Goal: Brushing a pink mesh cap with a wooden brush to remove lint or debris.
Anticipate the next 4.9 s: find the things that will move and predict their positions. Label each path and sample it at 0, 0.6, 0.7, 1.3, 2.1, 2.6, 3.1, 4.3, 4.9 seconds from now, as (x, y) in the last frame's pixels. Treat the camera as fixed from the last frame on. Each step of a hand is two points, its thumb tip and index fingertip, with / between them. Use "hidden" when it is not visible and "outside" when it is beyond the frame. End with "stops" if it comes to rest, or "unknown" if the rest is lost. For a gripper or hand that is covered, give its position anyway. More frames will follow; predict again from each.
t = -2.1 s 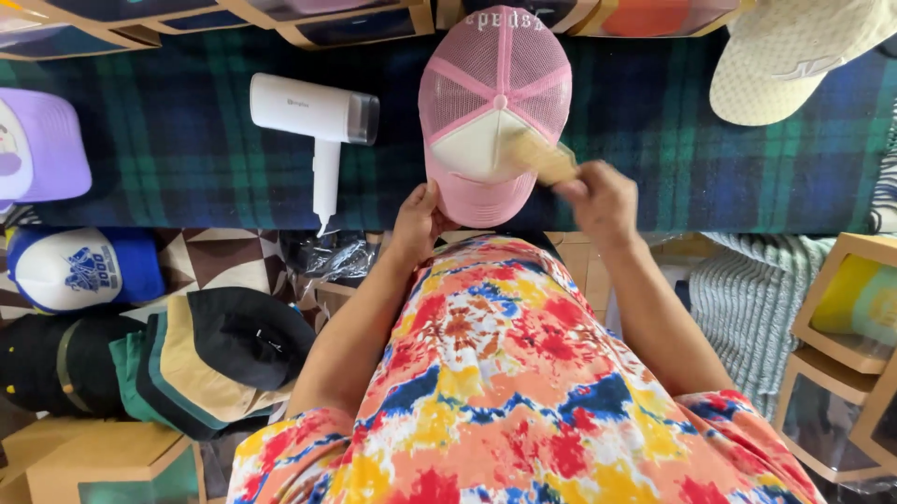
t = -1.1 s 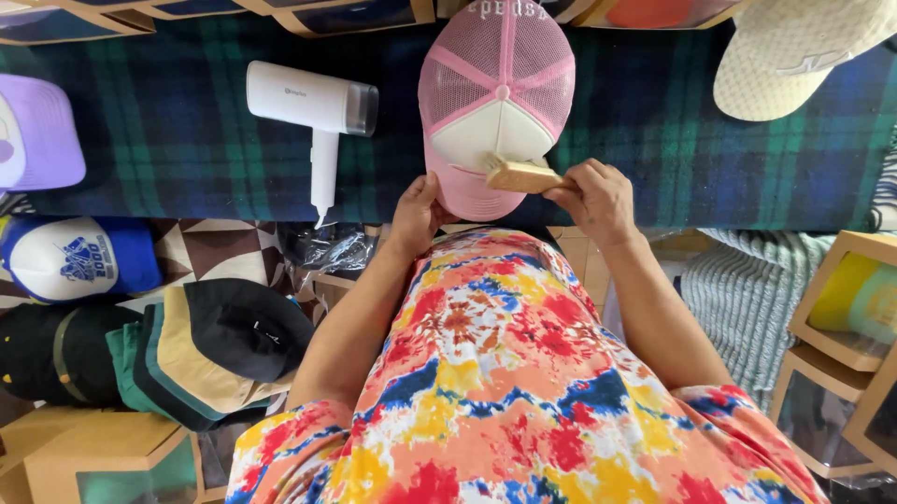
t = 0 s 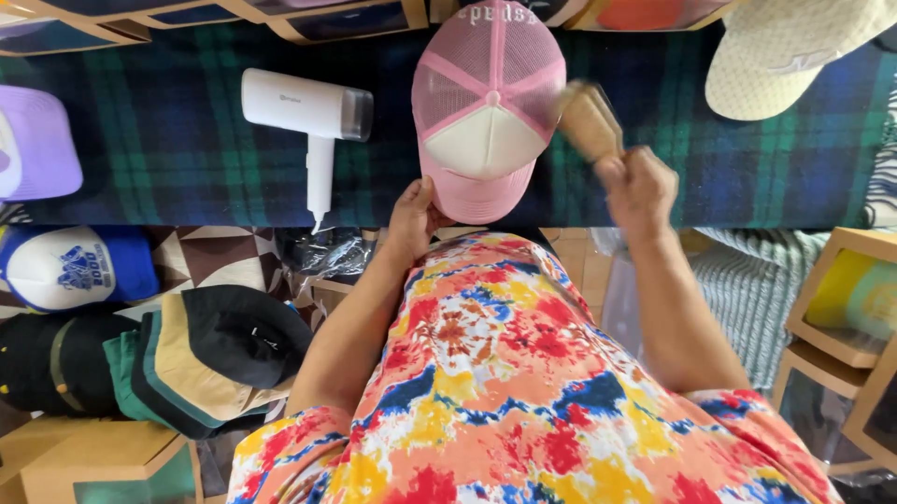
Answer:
pink and white mesh cap: (488, 112) (488, 111) (488, 114) (489, 117) (491, 109) (482, 115) stops
wooden brush: (596, 132) (504, 193) (553, 175) (566, 160) (433, 156) (422, 143) (372, 142) (406, 148) (413, 121)
left hand: (428, 180)/(437, 186) (428, 179)/(438, 186) (428, 180)/(437, 186) (429, 181)/(440, 186) (467, 178)/(477, 181) (410, 172)/(423, 192) (369, 170)/(364, 189) (376, 143)/(366, 134) (394, 149)/(375, 157)
right hand: (602, 157)/(627, 177) (521, 200)/(551, 188) (565, 180)/(595, 168) (575, 188)/(558, 206) (479, 207)/(474, 173) (498, 41)/(487, 20) (491, 36)/(481, 18) stops

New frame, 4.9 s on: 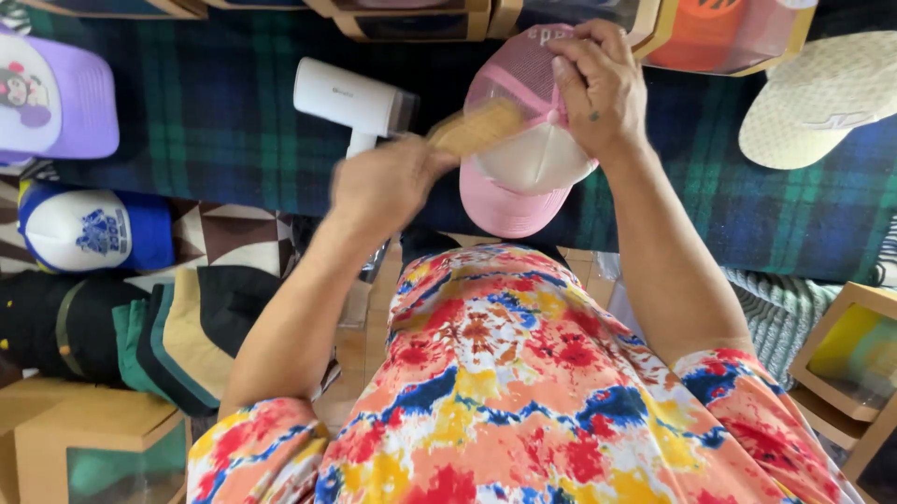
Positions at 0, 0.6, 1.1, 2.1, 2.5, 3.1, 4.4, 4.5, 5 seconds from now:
wooden brush: (471, 132) (540, 178) (475, 122) (413, 131) (459, 170) (456, 202) (629, 200) (587, 227) (606, 215)
left hand: (451, 157)/(426, 162) (513, 196)/(483, 196) (447, 152)/(434, 166) (392, 135)/(360, 132) (433, 175)/(403, 173) (445, 225)/(445, 237) (472, 202)/(470, 196) stops
right hand: (559, 63)/(553, 43) (559, 59)/(553, 41) (563, 58)/(555, 40) (560, 56)/(552, 38) (563, 57)/(555, 40) (559, 64)/(548, 49) (643, 240)/(654, 239) (613, 256)/(621, 250) (629, 243)/(643, 248)

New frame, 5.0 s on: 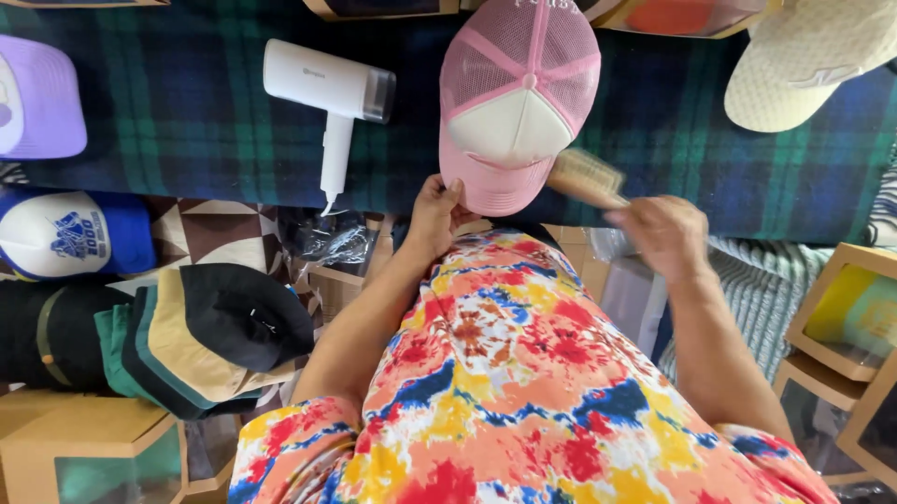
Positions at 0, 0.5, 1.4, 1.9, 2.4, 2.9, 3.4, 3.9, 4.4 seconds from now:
pink and white mesh cap: (517, 101) (514, 99) (515, 105) (512, 98) (512, 110) (520, 97) (518, 144) (516, 138) (527, 121)
wooden brush: (591, 185) (527, 197) (573, 185) (618, 167) (592, 112) (624, 39) (654, 78) (605, 35) (584, 46)
left hand: (456, 181)/(455, 179) (459, 179)/(457, 179) (443, 163)/(460, 174) (446, 167)/(457, 171) (448, 167)/(460, 174) (453, 61)/(446, 52) (450, 173)/(437, 153) (452, 190)/(448, 182) (561, 187)/(570, 173)
right hand: (616, 211)/(631, 216) (548, 218)/(570, 218) (593, 208)/(601, 210) (624, 198)/(630, 213) (591, 122)/(587, 139) (600, 72)/(578, 83) (623, 127)/(630, 139) (625, 66)/(633, 43) (623, 68)/(623, 47)

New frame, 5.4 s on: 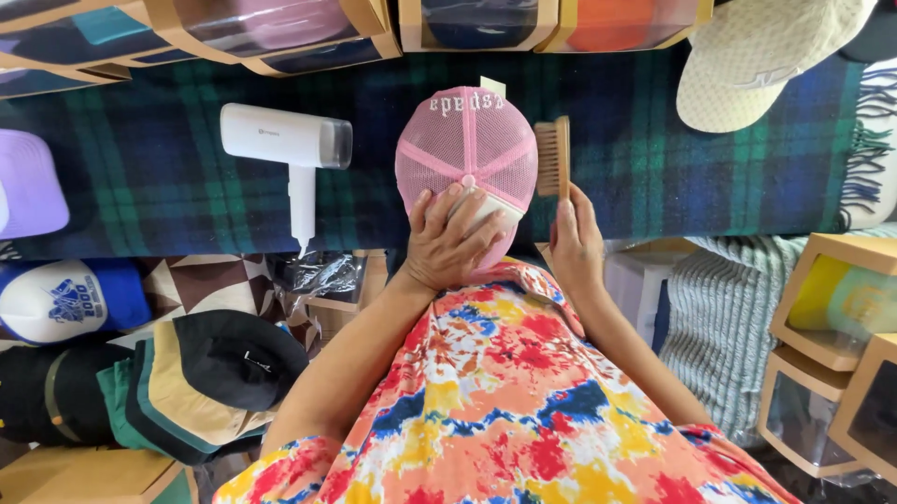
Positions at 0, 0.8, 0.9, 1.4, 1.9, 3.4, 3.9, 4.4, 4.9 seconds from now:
pink and white mesh cap: (467, 174) (465, 175) (461, 174) (464, 174) (466, 176) (458, 184) (448, 192) (453, 189) (468, 186)
wooden brush: (558, 165) (555, 149) (528, 175) (523, 166) (525, 93) (416, 94) (385, 160) (399, 205) (381, 174)
left hand: (503, 234)/(506, 215) (492, 238)/(503, 220) (492, 236)/(499, 219) (495, 239)/(503, 221) (495, 240)/(501, 223) (405, 123)/(393, 101) (386, 189)/(357, 154) (407, 228)/(389, 200) (401, 181)/(405, 181)
right hand: (566, 202)/(562, 187) (567, 192)/(572, 197) (537, 218)/(545, 210) (535, 221)/(531, 199) (545, 120)/(554, 143) (471, 212)/(480, 204) (465, 210)/(472, 205) (475, 207)/(481, 200) (536, 155)/(495, 146)

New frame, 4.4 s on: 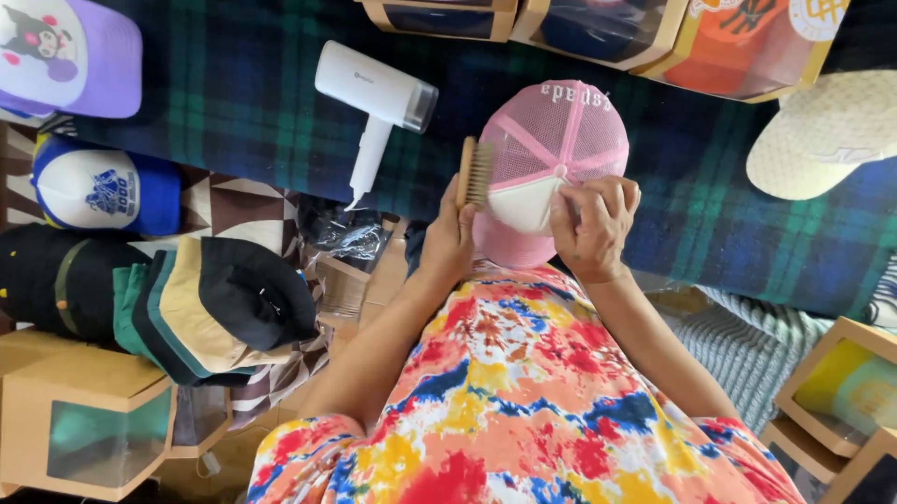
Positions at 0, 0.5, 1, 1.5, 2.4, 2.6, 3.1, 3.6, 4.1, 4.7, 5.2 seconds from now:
pink and white mesh cap: (547, 171) (549, 177) (535, 117) (540, 112) (525, 108) (517, 108) (625, 197) (591, 205) (611, 201) (600, 207) (604, 200)
wooden brush: (471, 179) (464, 144) (443, 87) (645, 150) (672, 129) stops
white cardboard cap insert: hidden hidden hidden hidden hidden hidden hidden (602, 211) (609, 200) (634, 212) (734, 36)
left hand: (471, 204)/(458, 174) (480, 157)/(479, 159) (455, 107)/(461, 84) (586, 226)/(584, 189) (473, 88)/(451, 67) (466, 95)/(445, 70) (535, 121)/(557, 127) (533, 178)/(527, 166) (520, 183)/(525, 182) (511, 198)/(507, 198) (518, 201)/(514, 208)
right hand: (556, 196)/(563, 191) (627, 162)/(580, 147) (610, 104)/(587, 98) (612, 199)/(629, 179) (581, 97)/(595, 68) (569, 95)/(579, 63) (766, 174)/(754, 104) (672, 192)/(658, 191) (599, 196)/(642, 179) (633, 247)/(648, 202) (770, 11)/outside

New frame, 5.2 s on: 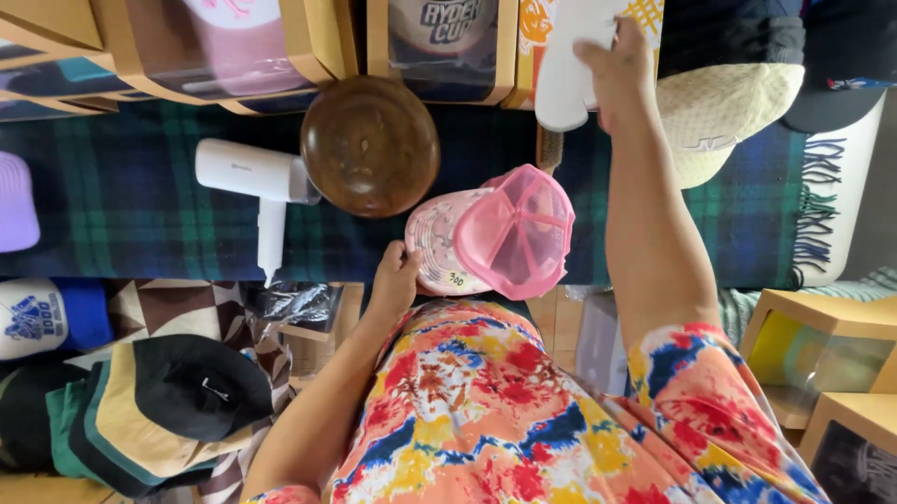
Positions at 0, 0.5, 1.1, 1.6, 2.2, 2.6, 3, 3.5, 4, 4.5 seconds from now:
pink and white mesh cap: (493, 235) (502, 241) (544, 239) (520, 249) (525, 252) (524, 250) (518, 239) (522, 240) (533, 240) (514, 244)
wooden brush: (549, 148) (552, 145) (521, 216) (531, 168) (478, 214) (492, 207) (507, 212) (539, 175) (467, 261) (506, 186)
white cardboard cap insert: (572, 63) (543, 41) hidden hidden hidden hidden hidden hidden hidden hidden
left hand: (417, 251)/(416, 257) (435, 258)/(426, 243) (475, 238)/(468, 234) (457, 258)/(457, 246) (461, 262)/(463, 243) (466, 260)/(464, 243) (456, 253)/(452, 241) (460, 254)/(458, 241) (462, 261)/(466, 252) (456, 258)/(454, 253)
right hand: (581, 44)/(595, 25) (547, 183)/(558, 187) (552, 247)/(545, 231) (535, 202)/(538, 209) (504, 226)/(511, 241) (513, 226)/(524, 242) (529, 234)/(531, 239) (546, 202)/(545, 214) (496, 272)/(511, 275) (520, 219)/(526, 230)

